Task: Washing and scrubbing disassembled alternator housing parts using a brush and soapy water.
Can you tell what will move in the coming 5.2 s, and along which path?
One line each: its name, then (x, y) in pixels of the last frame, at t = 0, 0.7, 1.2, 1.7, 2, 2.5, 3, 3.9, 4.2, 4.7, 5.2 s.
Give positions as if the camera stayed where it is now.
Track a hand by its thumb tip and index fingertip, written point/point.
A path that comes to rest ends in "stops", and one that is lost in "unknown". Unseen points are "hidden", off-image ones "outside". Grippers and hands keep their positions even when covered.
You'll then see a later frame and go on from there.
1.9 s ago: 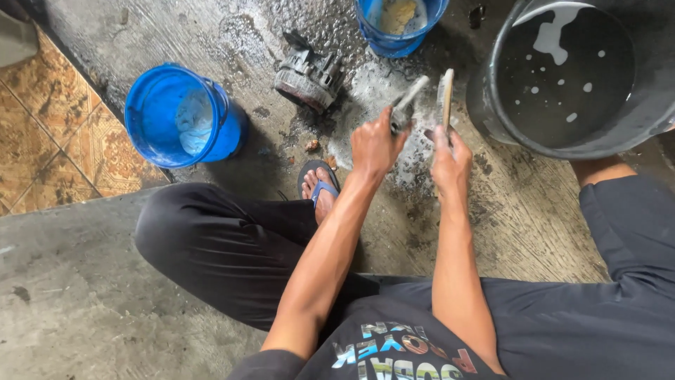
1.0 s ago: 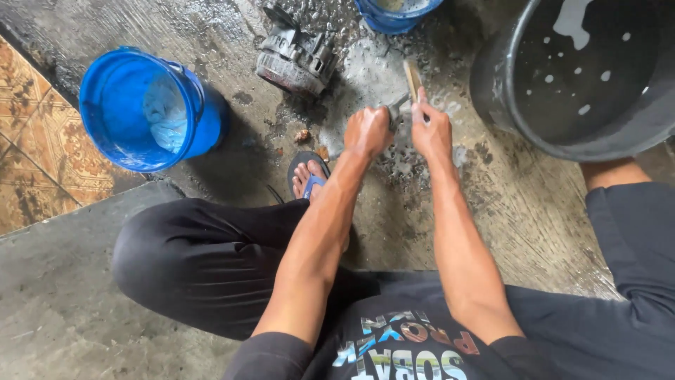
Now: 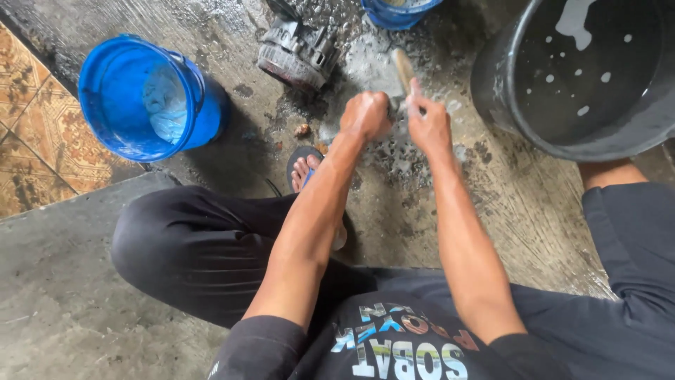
wooden-handled scrub brush: (406, 77) (405, 85) (401, 90) (397, 89) (409, 102) (422, 79) (424, 85) (516, 42) (549, 41) (539, 46) (404, 116)
silver slotted alternator cover: (393, 107) (398, 108) (392, 105) (391, 106) (391, 99) (407, 111) (410, 102) (449, 96) (464, 99) (449, 90) (381, 115)
left hand: (384, 124)/(379, 114) (385, 126)/(382, 116) (385, 120)/(379, 110) (384, 119)/(379, 106) (381, 113)/(372, 104) (399, 126)/(396, 114) (402, 119)/(394, 107) (442, 108)/(438, 86) (468, 95)/(456, 68) (388, 41)/(417, 65) (358, 82)/(361, 101)
right hand: (414, 102)/(409, 99) (409, 107)/(404, 109) (409, 119)/(408, 117) (407, 105)/(404, 103) (414, 130)/(415, 114) (424, 103)/(424, 97) (424, 115)/(426, 102) (499, 90)/(519, 54) (519, 95)/(544, 55) (500, 94)/(540, 60) (404, 140)/(407, 118)

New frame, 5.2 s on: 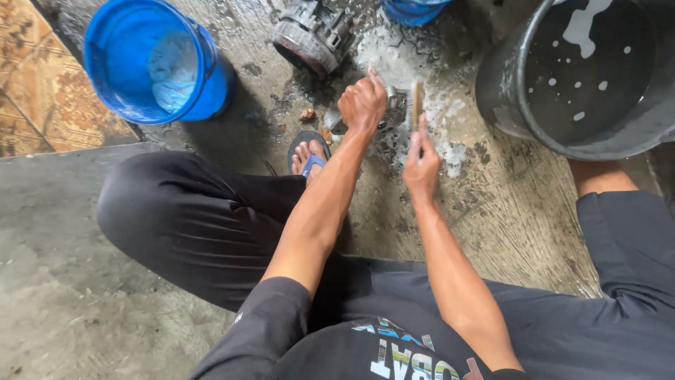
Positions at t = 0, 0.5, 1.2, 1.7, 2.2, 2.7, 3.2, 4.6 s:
wooden-handled scrub brush: (417, 110) (402, 107) (405, 88) (405, 74) (471, 122) (482, 94) (476, 95) hidden
silver slotted alternator cover: (391, 111) (380, 131) (385, 131) (386, 131) (396, 123) (415, 119) (413, 121) (397, 67)
left hand: (373, 75)/(373, 96) (370, 75)/(367, 102) (379, 78)/(374, 97) (383, 76)/(379, 107) (375, 79)/(371, 107) (387, 67)/(390, 97) (402, 72)/(393, 100) (379, 49)/(385, 77)
right hand: (415, 133)/(419, 113) (399, 129)/(406, 113) (403, 111)/(410, 93) (406, 103)/(409, 89) (448, 142)/(454, 130) (457, 121)/(451, 117) (453, 125)/(448, 114) outside

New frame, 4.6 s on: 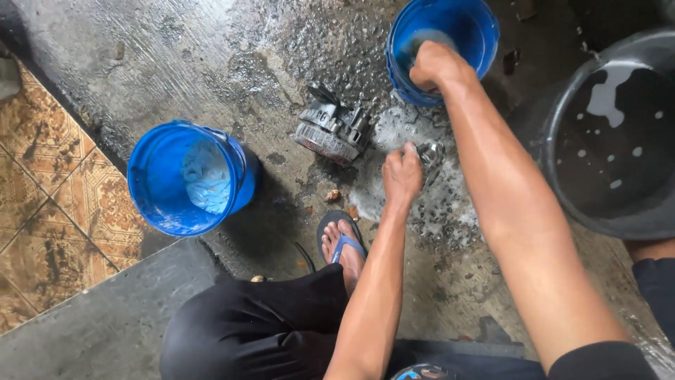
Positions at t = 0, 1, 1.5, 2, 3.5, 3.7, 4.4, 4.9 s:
wooden-handled scrub brush: hidden (452, 167) (468, 158) (476, 156) (504, 184) (510, 186) (525, 175) (478, 189)
silver slotted alternator cover: (428, 158) (445, 184) (457, 187) (458, 186) (469, 249) (473, 250) (479, 208) (452, 199)
left hand: (408, 145)/(415, 164) (442, 163)/(441, 175) (452, 172)/(450, 182) (450, 168)/(448, 183) (484, 185)/(476, 190) (484, 186)/(485, 196) (463, 155)/(470, 188) (443, 163)/(436, 199)
right hand: (425, 75)/(426, 78) (462, 207)/(453, 190) (473, 189)/(473, 171) (473, 189)/(469, 179) (503, 234)/(516, 178) (513, 236)/(520, 185) (523, 218)/(535, 192) (479, 213)/(474, 204)

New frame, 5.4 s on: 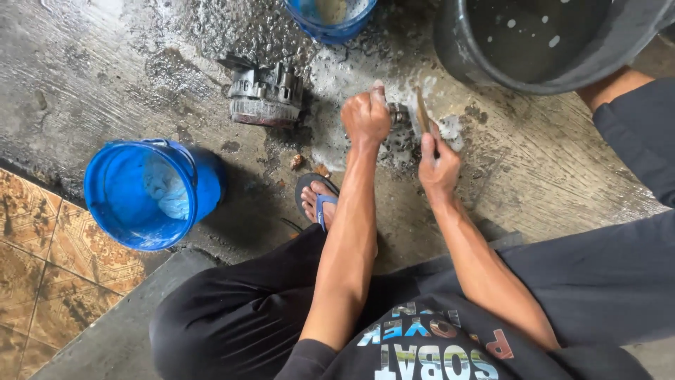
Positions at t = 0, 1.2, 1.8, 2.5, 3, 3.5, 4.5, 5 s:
wooden-handled scrub brush: (424, 118) (426, 118) (416, 114) (464, 89) (493, 81) (461, 87) (443, 93) (402, 111)
silver slotted alternator cover: (397, 118) (395, 113) (396, 120) (417, 130) (429, 133) (415, 126) (410, 128) (379, 106)
left hand: (373, 84)/(383, 114) (382, 87)/(382, 107) (383, 92)/(383, 114) (388, 63)/(399, 99) (438, 109)/(416, 98) (384, 66)/(402, 71) (380, 71)/(397, 83) (365, 91)/(364, 101)
right hand: (423, 134)/(420, 129) (432, 135)/(438, 120) (421, 132)/(429, 120) (447, 128)/(455, 104) (443, 131)/(455, 110) (431, 138)/(441, 111) (439, 143)/(431, 122) (409, 141)/(407, 133)

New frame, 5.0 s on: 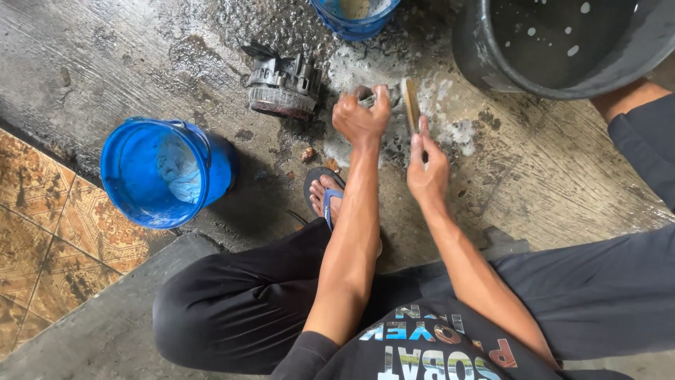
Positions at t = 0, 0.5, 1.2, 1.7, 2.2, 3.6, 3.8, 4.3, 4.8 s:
wooden-handled scrub brush: (411, 109) (395, 79) (397, 72) (392, 98) outside (389, 51) (380, 37) (409, 110) (417, 80)
silver slotted alternator cover: (388, 103) (377, 107) (372, 102) (367, 105) (380, 94) (384, 90) (385, 91) (388, 104) (402, 106)
small blue bucket with yellowish soap: (355, 8) (355, 8) (355, 8) (355, 8) (355, 8) (358, 8) outside stops
left hand: (376, 89)/(373, 98) (384, 89)/(367, 90) (361, 83)/(350, 88) (343, 81)/(338, 90) (356, 96)/(351, 105) (365, 74)/(366, 83) (361, 74)/(360, 85) (377, 75)/(372, 97) (393, 85)/(394, 105)
right hand: (417, 138)/(415, 131) (405, 109)/(407, 90) (402, 105)/(407, 88) (397, 125)/(399, 104) outside (381, 42)/(382, 46) (406, 48)/(400, 43) (414, 138)/(417, 120) (424, 117)/(427, 97)

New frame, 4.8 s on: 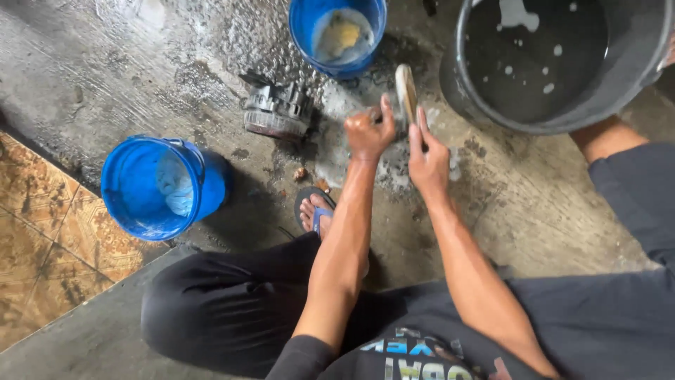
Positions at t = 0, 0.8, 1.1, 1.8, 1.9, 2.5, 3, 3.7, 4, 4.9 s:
wooden-handled scrub brush: (407, 97) (417, 143) (417, 131) (414, 133) (410, 112) (407, 131) (407, 96) (398, 122) (396, 120) (367, 87)
silver slotted alternator cover: (392, 120) (399, 120) (397, 116) (394, 114) (390, 116) (383, 116) (380, 115) (371, 117) stops
left hand: (384, 101)/(385, 120) (378, 94)/(384, 114) (372, 90)/(380, 108) (363, 91)/(376, 105) (363, 94)/(373, 108) (355, 98)/(361, 107) (356, 101)/(356, 107) (353, 99)/(348, 113) (372, 137)/(351, 116) (376, 139)/(358, 107)
right hand: (413, 131)/(417, 113) (411, 163)/(410, 156) (417, 155)/(417, 140) (411, 159)/(418, 143) (406, 143)/(413, 125) (408, 157)/(413, 140) (404, 124)/(403, 119) (398, 146)/(405, 130) (398, 144)/(401, 130) (379, 113)/(380, 101)

